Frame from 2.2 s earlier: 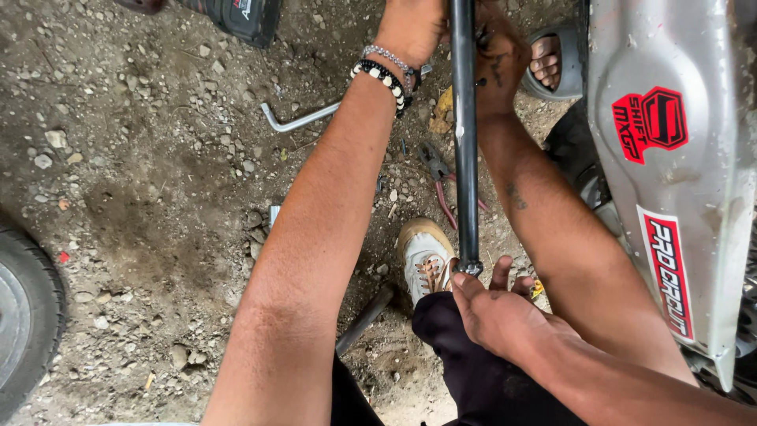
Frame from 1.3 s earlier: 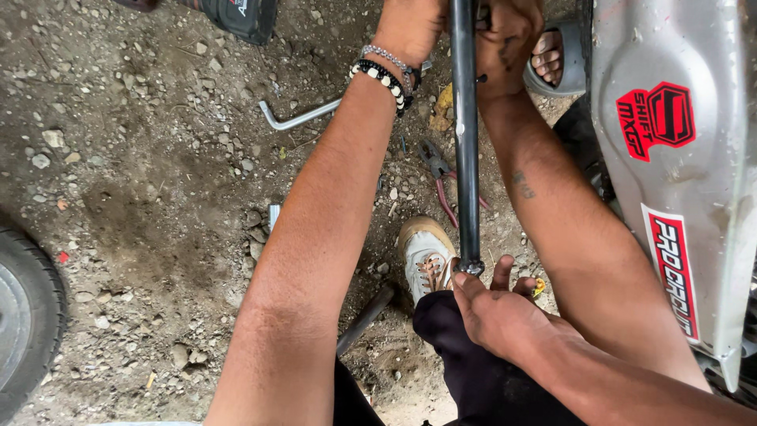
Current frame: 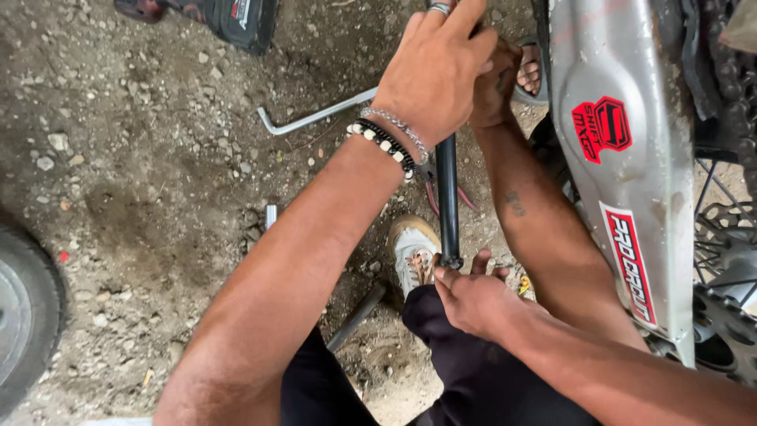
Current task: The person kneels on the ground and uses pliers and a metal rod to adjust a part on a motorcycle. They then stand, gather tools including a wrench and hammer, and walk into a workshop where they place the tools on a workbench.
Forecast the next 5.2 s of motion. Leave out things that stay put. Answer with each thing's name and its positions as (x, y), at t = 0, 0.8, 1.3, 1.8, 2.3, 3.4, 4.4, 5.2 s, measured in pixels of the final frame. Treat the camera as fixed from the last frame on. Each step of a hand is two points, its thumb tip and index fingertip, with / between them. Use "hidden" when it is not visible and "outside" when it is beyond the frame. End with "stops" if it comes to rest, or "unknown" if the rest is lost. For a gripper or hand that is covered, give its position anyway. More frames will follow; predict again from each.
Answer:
red-handled pliers: (431, 187) (431, 187) (431, 187) (431, 187) (431, 187) (431, 187) (426, 179) (486, 51)
green-handled needle-nose pliers: hidden (474, 59) (478, 63) (466, 72) (461, 77) hidden (442, 127) (442, 127)
left hand: (480, 60)/(484, 41) outside outside outside (463, 8)/outside outside outside outside
right hand: (474, 292)/(444, 270) (479, 261)/(460, 249) (468, 274)/(471, 261) (439, 261)/(450, 258) (446, 255)/(453, 249) (455, 258)/(452, 249) (511, 249)/(491, 235) (514, 266)/(513, 252)

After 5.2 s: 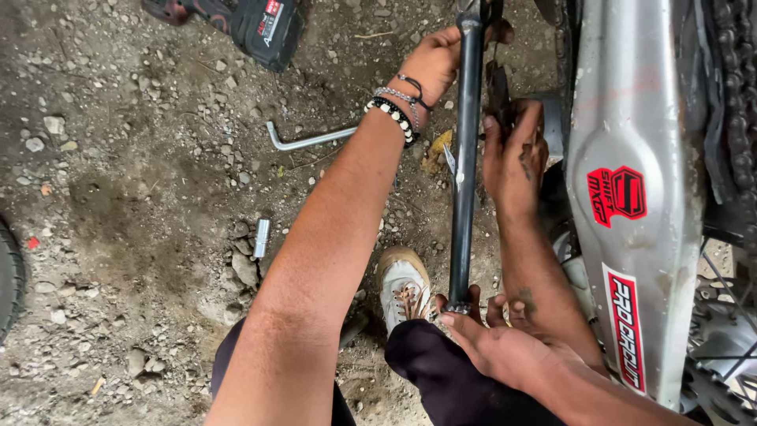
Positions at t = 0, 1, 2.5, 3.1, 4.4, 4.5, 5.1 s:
red-handled pliers: (500, 104) (499, 99) (497, 111) (505, 145) (500, 171) stops
kickstand coil spring: (497, 26) (496, 30) (493, 26) (501, 45) (494, 63) stops
left hand: (476, 44)/(489, 47) (475, 42)/(488, 42) (523, 198)/(529, 183) (537, 228)/(546, 215) (500, 268)/(512, 256) (497, 266)/(509, 254) (469, 275)/(478, 262)
right hand: (505, 314)/(506, 300) (484, 334)/(465, 300) (480, 304)/(459, 281) (484, 297)/(463, 281) (457, 309)/(452, 310) (447, 306)/(449, 304) (460, 274)/(492, 296)

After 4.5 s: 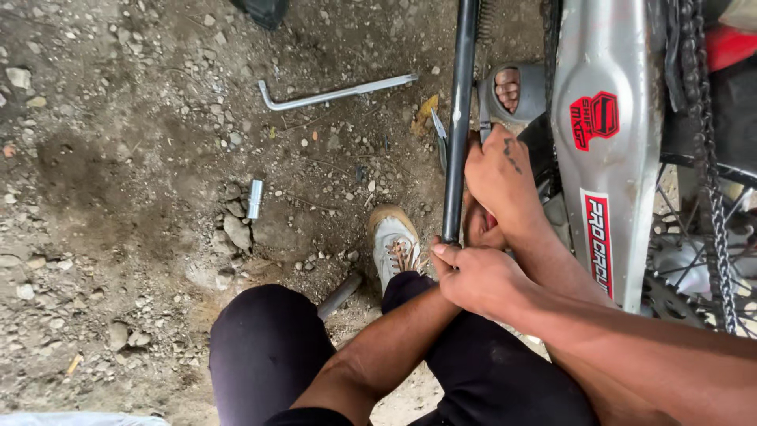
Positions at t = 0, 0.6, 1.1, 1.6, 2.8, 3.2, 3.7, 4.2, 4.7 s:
red-handled pliers: (485, 125) (482, 131) (475, 130) (470, 129) (486, 137) (476, 218) (471, 265) (381, 238) (381, 238)
kickstand coil spring: (485, 21) (485, 25) (484, 22) (481, 25) (490, 6) hidden hidden hidden hidden
left hand: (485, 214)/(493, 206) (462, 221)/(467, 212) (452, 226)/(457, 216) (441, 223)/(447, 210) (434, 250)/(446, 232) (453, 236)/(460, 229) (419, 233)/(405, 232) (319, 166)/(311, 153) (340, 165)/(325, 152)
right hand: (435, 261)/(436, 261) (446, 232)/(474, 252) (450, 235)/(488, 241) (490, 233)/(512, 249) (458, 292)/(453, 270) (432, 202)/(454, 190) (451, 233)/(452, 238) (379, 260)/(383, 239) (368, 247)/(368, 235)

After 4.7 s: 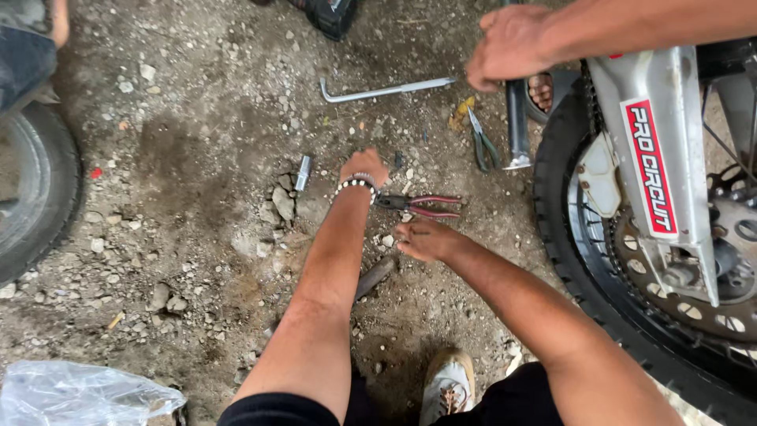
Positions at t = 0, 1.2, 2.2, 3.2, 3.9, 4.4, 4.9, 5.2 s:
L-shaped chrome socket wrench: (386, 91) (386, 91) (386, 91) (380, 137) (371, 207) (285, 382) outside (157, 256)
left hand: (382, 163)/(370, 154) (354, 168)/(351, 160) (353, 172)/(351, 161) (372, 156)/(359, 137) (368, 238)/(361, 248) outside outside (172, 286)/(176, 296)
right hand: (404, 246)/(405, 239) (411, 219)/(418, 214) (416, 218)/(423, 218) (467, 167)/(487, 150) (378, 144)/(369, 170) (358, 313)/(361, 329) (368, 292)/(378, 304) (279, 201)/(307, 206)

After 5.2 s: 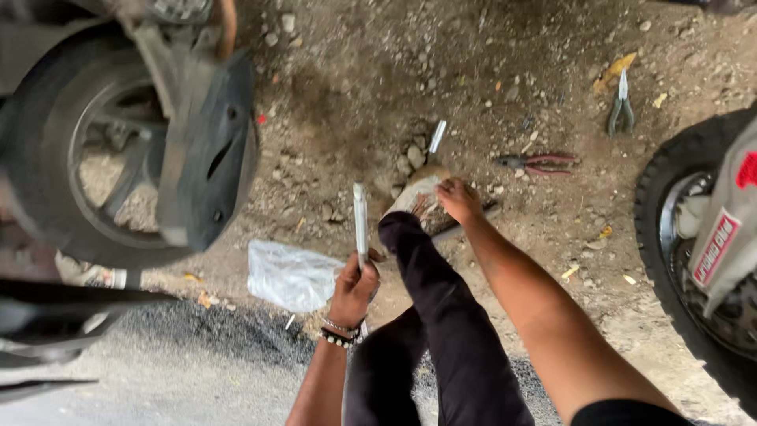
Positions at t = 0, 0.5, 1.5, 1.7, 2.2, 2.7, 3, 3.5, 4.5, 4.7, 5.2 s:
L-shaped chrome socket wrench: (361, 237) (391, 146) (358, 134) (355, 106) (338, 106) (295, 170) (278, 157) outside (20, 295) (72, 265) (165, 260)
chrome deep socket: (436, 137) (435, 146) (453, 104) (410, 105) (361, 152) (376, 138) (386, 129) (406, 111) hidden hidden hidden
left hand: (379, 261)/(380, 265) (393, 168)/(396, 169) (345, 144)/(367, 156) (344, 121)/(371, 121) (361, 116)/(357, 123) (319, 182)/(314, 176) (305, 171)/(301, 165) (336, 20)/(332, 8) (78, 334)/(90, 321) (114, 308)/(122, 311) (200, 302)/(189, 276)
right hand: (424, 176)/(441, 169) (430, 130)/(446, 128) (443, 102)/(461, 73) (388, 108)/(417, 74) (351, 156)/(363, 130) (343, 197)/(339, 200) (350, 180)/(350, 177) (372, 85)/(386, 88) (345, 290)/(357, 258) (425, 292)/(442, 267) (475, 359)/(476, 334)

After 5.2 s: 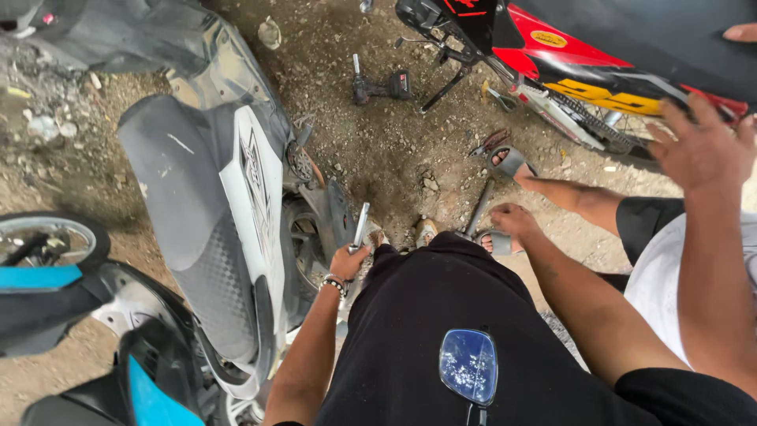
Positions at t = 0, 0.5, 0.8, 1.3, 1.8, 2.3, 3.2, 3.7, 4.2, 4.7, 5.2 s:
L-shaped chrome socket wrench: (357, 237) (334, 265) (332, 244) (362, 58) outside outside (385, 222) (412, 248) (407, 210) (446, 254) (450, 290)
flat metal tire lever: hidden hidden hidden hidden hidden (475, 325) (475, 325) (475, 325) (475, 325) (461, 312) (459, 320)
left hand: (376, 240)/(365, 250) (357, 259)/(350, 266) (356, 238)/(343, 248) (396, 88)/(381, 84) (416, 3)/(395, 15) (411, 7)/(396, 14) (375, 228)/(376, 219) (409, 251)/(411, 245) (404, 217)/(403, 212) (436, 263)/(432, 255) (434, 302)/(439, 298)
right hand: (483, 209)/(483, 208) (488, 250)/(486, 249) (501, 271)/(497, 269) (507, 189)/(512, 184) (464, 177)/(467, 180) (476, 283)/(472, 281) (438, 359)/(433, 357) (434, 331)/(426, 330) (459, 300)/(446, 306) (433, 275)/(426, 272) (423, 302)/(411, 291)

